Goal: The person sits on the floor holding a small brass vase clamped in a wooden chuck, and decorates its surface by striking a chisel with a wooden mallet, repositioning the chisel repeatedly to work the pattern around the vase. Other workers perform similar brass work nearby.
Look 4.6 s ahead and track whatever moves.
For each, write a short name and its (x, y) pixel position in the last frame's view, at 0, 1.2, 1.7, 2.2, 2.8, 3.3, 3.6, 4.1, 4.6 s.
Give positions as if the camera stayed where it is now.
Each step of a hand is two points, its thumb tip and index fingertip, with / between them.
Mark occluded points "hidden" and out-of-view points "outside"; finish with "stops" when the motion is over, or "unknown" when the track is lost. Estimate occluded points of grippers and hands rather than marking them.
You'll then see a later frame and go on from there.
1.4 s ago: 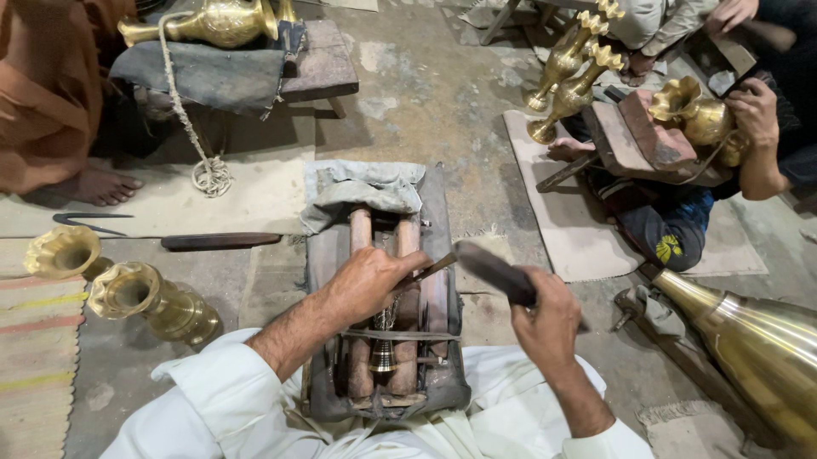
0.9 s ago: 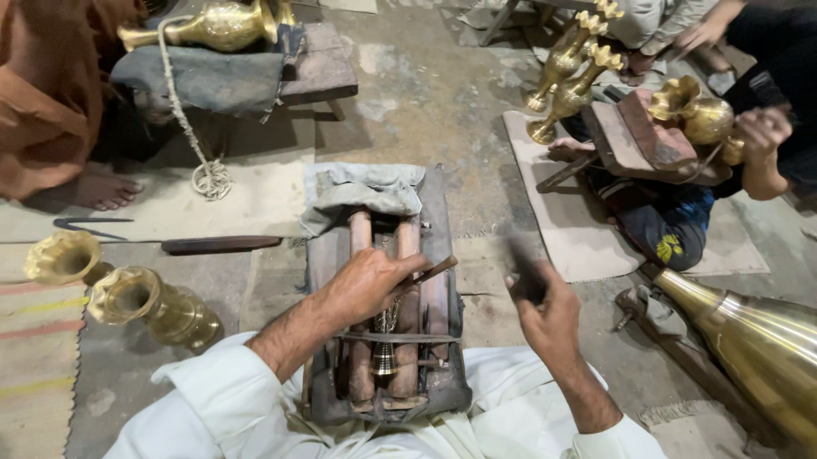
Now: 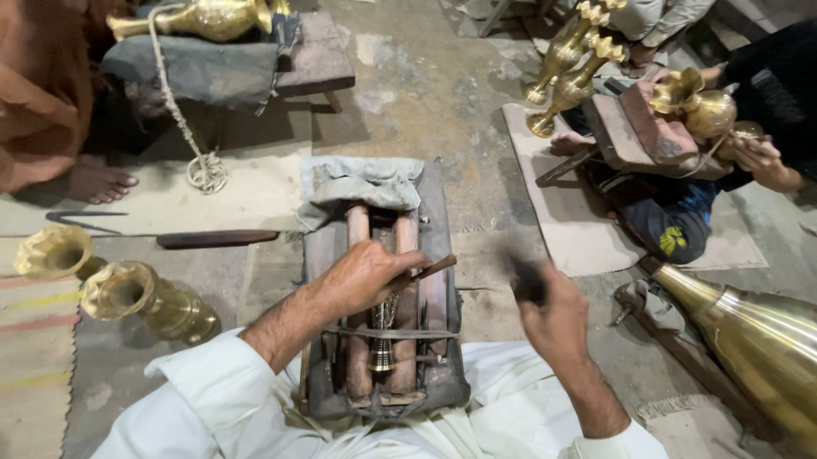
long dark wooden mallet stick: (529, 279) (438, 288) (431, 274) (388, 265) (456, 250) (473, 214) (456, 202) (457, 186) (467, 177)
small metal chisel: (424, 273) (341, 266) (342, 261) (321, 279) (356, 274) (362, 276) stops
left hand: (408, 283)/(426, 261) (360, 292)/(349, 265) (362, 281)/(351, 257) (343, 297)/(330, 271) (368, 291)/(354, 270) (365, 296)/(356, 268) (367, 290)/(356, 268) stops
right hand: (522, 291)/(527, 265) (420, 313)/(421, 296) (411, 298)/(418, 282) (371, 289)/(390, 262) (460, 261)/(452, 239) (470, 215)/(454, 204) (471, 205)/(456, 187) (469, 205)/(462, 178) (474, 195)/(471, 170)

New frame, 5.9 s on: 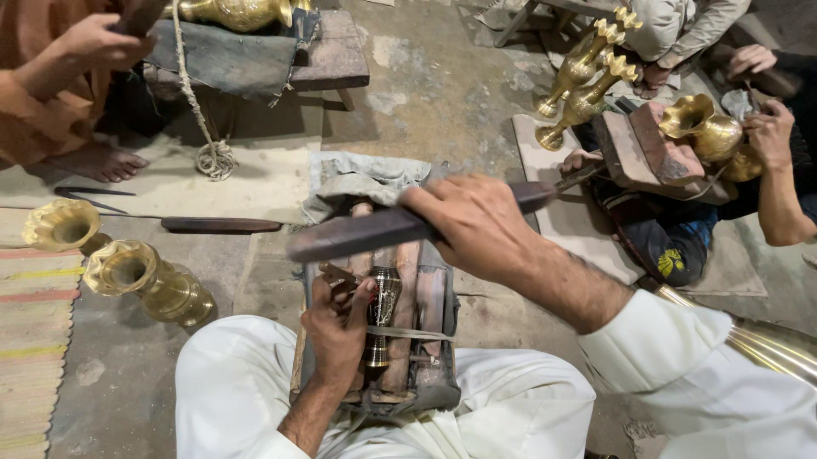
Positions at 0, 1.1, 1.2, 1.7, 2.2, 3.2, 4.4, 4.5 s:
long dark wooden mallet stick: (425, 222) (419, 195) (444, 192) (450, 189) (466, 217) (483, 227) (505, 233) (504, 234)
small metal chisel: (343, 277) (348, 270) (348, 270) (349, 271) (357, 279) (372, 281) (381, 285) (383, 285)
left hand: (366, 283)/(351, 285) (366, 284)/(351, 272) (365, 283)/(354, 280) (369, 284)/(352, 273) (368, 289)/(360, 276) (379, 294)/(370, 277) stops
right hand: (429, 223)/(409, 206) (415, 197)/(400, 182) (418, 203)/(404, 189) (415, 198)/(411, 179) (470, 226)/(453, 206) (482, 231)/(470, 215) (497, 236)/(485, 221) (502, 235)/(485, 220)

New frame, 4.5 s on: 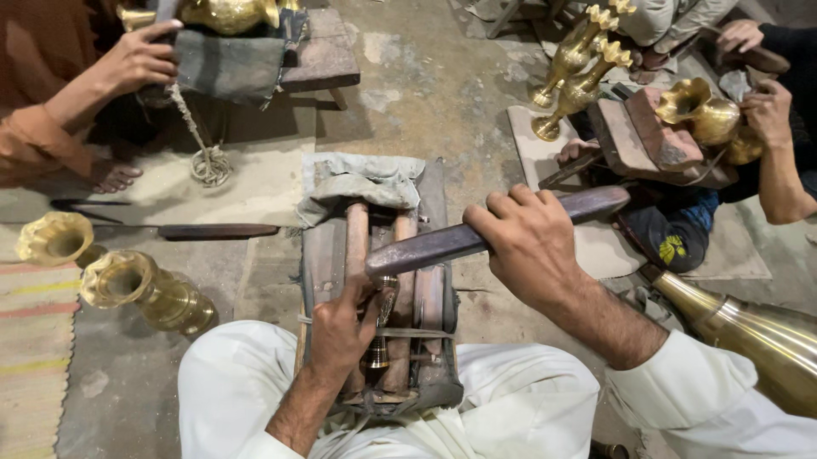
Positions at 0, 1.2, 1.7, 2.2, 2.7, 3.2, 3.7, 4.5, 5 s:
long dark wooden mallet stick: (498, 231) (508, 254) (501, 265) (515, 250) (508, 262) (510, 267) (494, 292) (500, 274) (497, 271)
small metal chisel: (379, 287) (392, 288) (389, 289) (393, 285) (394, 284) (397, 289) (384, 286) stops
left hand: (381, 296)/(369, 278) (384, 304)/(394, 275) (384, 301)/(391, 276) (380, 301)/(392, 272) (378, 303)/(393, 269) (382, 304)/(396, 273) (389, 305)/(391, 277) stops
right hand: (495, 232)/(477, 218) (506, 268)/(508, 237) (514, 272)/(493, 247) (497, 260)/(503, 239) (514, 269)/(497, 248) (518, 277)/(501, 251) (488, 309)/(489, 287) (506, 283)/(489, 256) (502, 279)/(489, 255)

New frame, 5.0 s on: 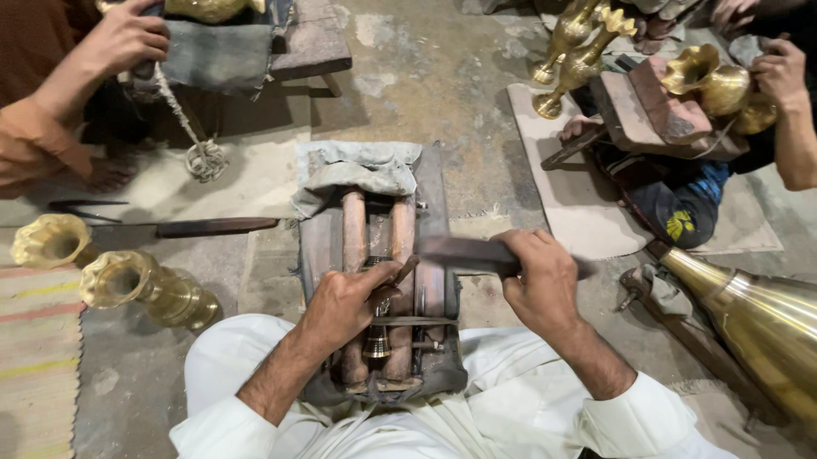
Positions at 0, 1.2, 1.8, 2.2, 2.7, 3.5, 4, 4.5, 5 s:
long dark wooden mallet stick: (506, 258) (508, 259) (462, 321) (447, 329) (485, 255) (491, 249) (483, 234) (489, 244) (501, 248)
small metal chisel: (398, 277) (402, 280) (361, 258) (368, 280) (381, 289) stops
left hand: (394, 292)/(397, 266) (388, 294)/(399, 269) (368, 288)/(363, 261) (377, 300)/(367, 272) (377, 308)/(376, 278) (378, 306)/(373, 278) (373, 306)/(374, 275) stops
right hand: (511, 265)/(497, 242) (521, 273)/(507, 242) (440, 344)/(444, 325) (424, 348)/(429, 330) (484, 267)/(485, 240) (494, 254)/(473, 230) (487, 247)/(477, 214) (499, 250)/(477, 228) (500, 256)/(480, 232)

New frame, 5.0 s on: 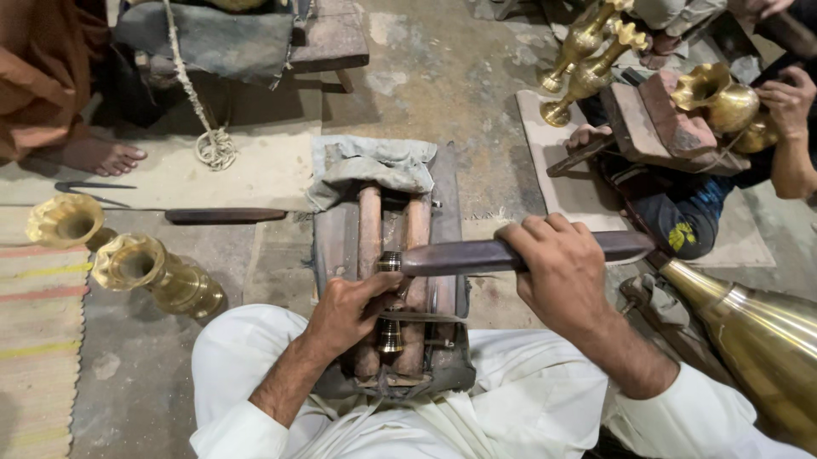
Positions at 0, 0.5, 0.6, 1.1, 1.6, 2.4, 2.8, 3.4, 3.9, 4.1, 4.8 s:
long dark wooden mallet stick: (526, 252) (518, 252) (501, 282) (469, 341) (466, 339) (464, 336) (467, 333) (469, 338) (489, 310) (509, 276) (481, 270)
small metal chisel: (400, 288) (338, 282) (352, 299) (354, 307) (361, 304) (356, 303) (363, 301) (359, 282) (404, 282) (406, 284) (358, 279)
left hand: (392, 298)/(400, 273) (361, 299)/(351, 278) (373, 315)/(363, 293) (377, 321)/(361, 302) (382, 319)/(367, 300) (377, 320)/(363, 298) (381, 317)/(371, 297) (376, 302)/(365, 279) (407, 299)/(405, 274) (406, 296)/(408, 271) (381, 291)/(367, 283)
right hand: (524, 260)/(507, 235) (497, 265)/(510, 255) (497, 279)/(484, 282) (441, 343)/(447, 336) (442, 340)/(448, 336) (438, 333)/(445, 329) (441, 329)/(448, 326) (444, 336)/(451, 333) (471, 330)/(474, 305) (492, 296)/(502, 272) (479, 295)/(484, 277)

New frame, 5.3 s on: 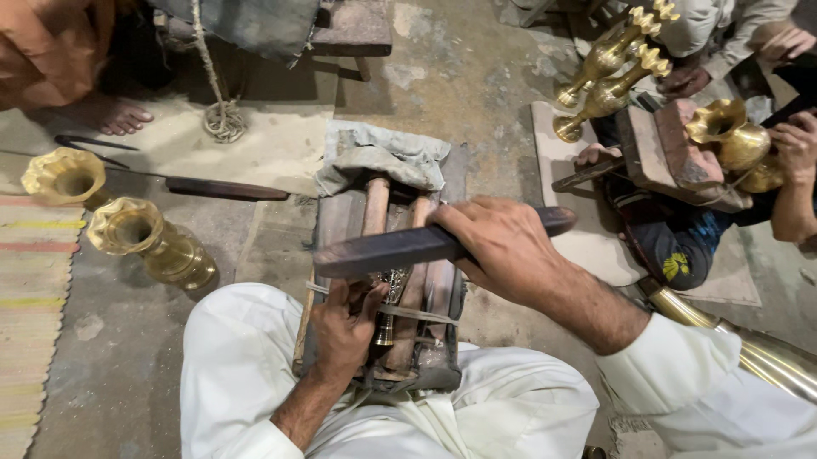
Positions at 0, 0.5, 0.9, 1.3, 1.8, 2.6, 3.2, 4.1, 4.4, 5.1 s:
long dark wooden mallet stick: (444, 241) (471, 220) (464, 210) (491, 209) (467, 206) (431, 191) (453, 240) (409, 246) (459, 248) (501, 223)
small metal chisel: (359, 280) (364, 271) (363, 273) (362, 273) (363, 272) (355, 269) (374, 286) (360, 273) (369, 282) (367, 283)
right hand: (461, 259)/(439, 223) (471, 219)/(450, 207) (477, 206)/(454, 193) (478, 212)/(466, 202) (464, 203)/(445, 189) (450, 199)/(432, 172) (455, 262)/(455, 233) (396, 273)/(414, 237) (459, 265)/(457, 240) (482, 225)/(476, 212)

